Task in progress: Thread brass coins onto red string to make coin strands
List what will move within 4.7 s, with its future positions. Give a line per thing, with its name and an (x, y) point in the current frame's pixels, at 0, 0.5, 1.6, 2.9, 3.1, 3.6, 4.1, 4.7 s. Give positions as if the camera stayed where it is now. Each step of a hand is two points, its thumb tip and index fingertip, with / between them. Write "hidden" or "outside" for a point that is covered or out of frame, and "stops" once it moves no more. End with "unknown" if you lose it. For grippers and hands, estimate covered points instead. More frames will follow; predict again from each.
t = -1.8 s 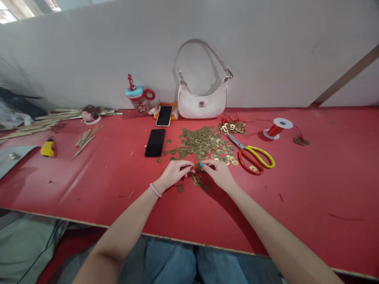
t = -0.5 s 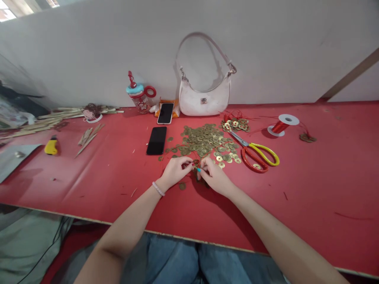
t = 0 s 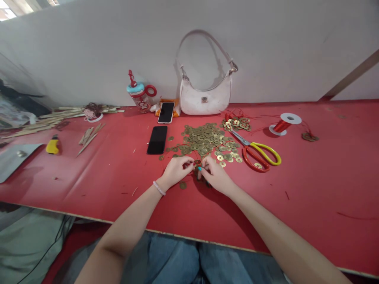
brass coin strand on red string: (198, 171) (200, 174) (199, 177) (217, 221) (207, 202) (218, 192) (217, 169) (214, 176)
left hand: (193, 165)/(196, 165) (195, 166)/(198, 165) (161, 144)/(164, 143) (58, 164)/(59, 157) (112, 140)/(111, 136) (139, 126)/(138, 124) (201, 159)/(204, 159) (203, 165)/(206, 163)
right hand: (201, 170)/(204, 168) (202, 166)/(201, 166) (238, 149)/(233, 145) unknown

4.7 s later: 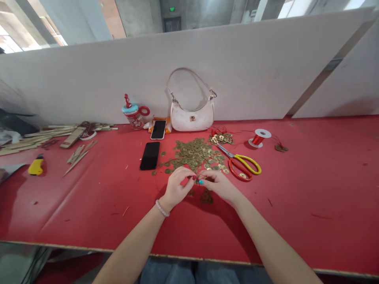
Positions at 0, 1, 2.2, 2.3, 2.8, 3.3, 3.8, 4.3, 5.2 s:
left hand: (193, 178)/(196, 176) (202, 203)/(205, 176) (203, 204)/(208, 178) (203, 204)/(208, 178) (203, 204)/(207, 179) (202, 203)/(208, 182) (203, 203)/(208, 182) (203, 203)/(209, 181) (204, 204)/(200, 198)
right hand: (199, 180)/(199, 182) (227, 173)/(232, 178) (215, 202)/(217, 208) (214, 202)/(216, 207) (212, 197)/(217, 200) (209, 199)/(216, 203) (210, 196)/(217, 200) (214, 197)/(218, 199) (211, 198)/(219, 200)

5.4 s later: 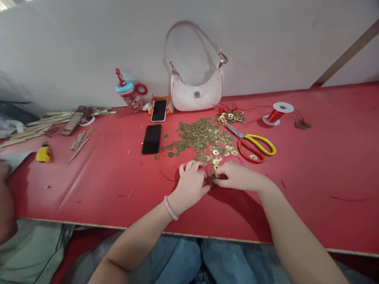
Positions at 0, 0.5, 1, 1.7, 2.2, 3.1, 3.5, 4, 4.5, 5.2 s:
brass coin strand on red string: (211, 178) (211, 178) (210, 176) (209, 177) (209, 176) (206, 177) (206, 177) (209, 175) (211, 173) (202, 172)
left hand: (209, 186)/(206, 180) (207, 184)/(206, 179) (206, 184)/(206, 180) (206, 184)/(206, 180) (207, 183)/(206, 179) (200, 178)/(201, 177) (201, 176)/(201, 181) (196, 159)/(198, 161) (184, 151)/(184, 151) (180, 164)/(180, 165)
right hand: (218, 182)/(227, 184) (218, 181)/(226, 185) (219, 182)/(225, 185) (216, 179)/(225, 183) (215, 180)/(223, 184) (210, 182)/(216, 184) (209, 181)/(215, 182) (230, 144)/(229, 150) (244, 135)/(242, 141) (243, 136)/(239, 141)

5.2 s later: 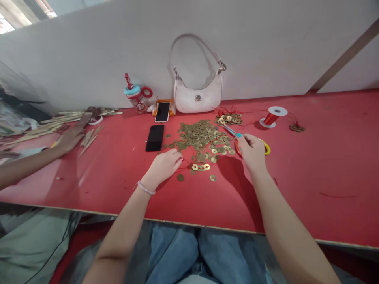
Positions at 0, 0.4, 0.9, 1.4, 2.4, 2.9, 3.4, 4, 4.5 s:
brass coin strand on red string: (201, 167) (194, 161) (196, 161) (195, 166) (210, 183) (209, 179) stops
left hand: (181, 160)/(181, 161) (171, 149)/(172, 149) (173, 149)/(174, 152) (176, 150)/(176, 153) (177, 151)/(180, 150) (204, 174)/(205, 172) (202, 175)/(205, 173) (202, 176)/(203, 174) (202, 175)/(202, 175)
right hand: (238, 136)/(235, 140) (242, 134)/(238, 139) (246, 133)/(242, 140) (245, 133)/(241, 139) (278, 128)/(281, 124) (223, 153)/(216, 153) (216, 161)/(212, 163) (215, 163)/(212, 166) (215, 165)/(213, 168)

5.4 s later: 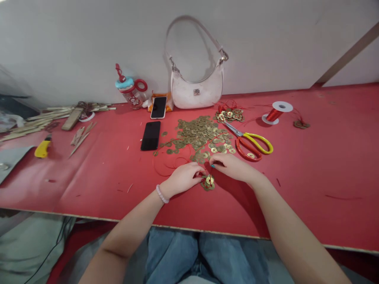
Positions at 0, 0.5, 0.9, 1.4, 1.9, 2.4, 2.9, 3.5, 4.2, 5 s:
left hand: (203, 178)/(206, 176) (201, 177)/(204, 177) (201, 177)/(204, 177) (201, 175)/(205, 175) (201, 176)/(203, 176) (201, 175)/(203, 176) (201, 175)/(203, 176) (198, 175)/(198, 175) (198, 173)/(199, 174) (201, 174)/(204, 174)
right hand: (215, 165)/(212, 169) (212, 167)/(211, 171) (212, 170)/(209, 173) (210, 172)/(207, 176) (211, 168)/(208, 173) (208, 171)/(206, 176) (209, 173)/(206, 175) (211, 172)/(207, 174) (206, 174)/(203, 174) (209, 166)/(208, 164)

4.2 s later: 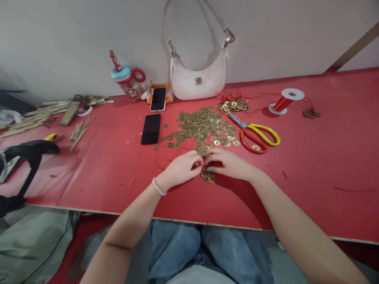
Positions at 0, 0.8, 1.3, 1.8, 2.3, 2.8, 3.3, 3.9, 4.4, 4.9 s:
left hand: (201, 167)/(202, 168) (204, 168)/(206, 167) (204, 168)/(204, 168) (203, 168)/(204, 168) (204, 167)/(204, 169) (204, 167)/(204, 169) (195, 155)/(200, 152) (210, 172)/(214, 168) (208, 170)/(213, 169) (206, 166)/(210, 166)
right hand: (208, 168)/(205, 168) (212, 159)/(210, 158) (236, 145)/(236, 144) (271, 129)/(272, 130) (293, 124)/(300, 126) (291, 121)/(296, 123) (223, 154)/(215, 154) (216, 160)/(214, 164) (215, 158)/(213, 163) (216, 158)/(208, 162)

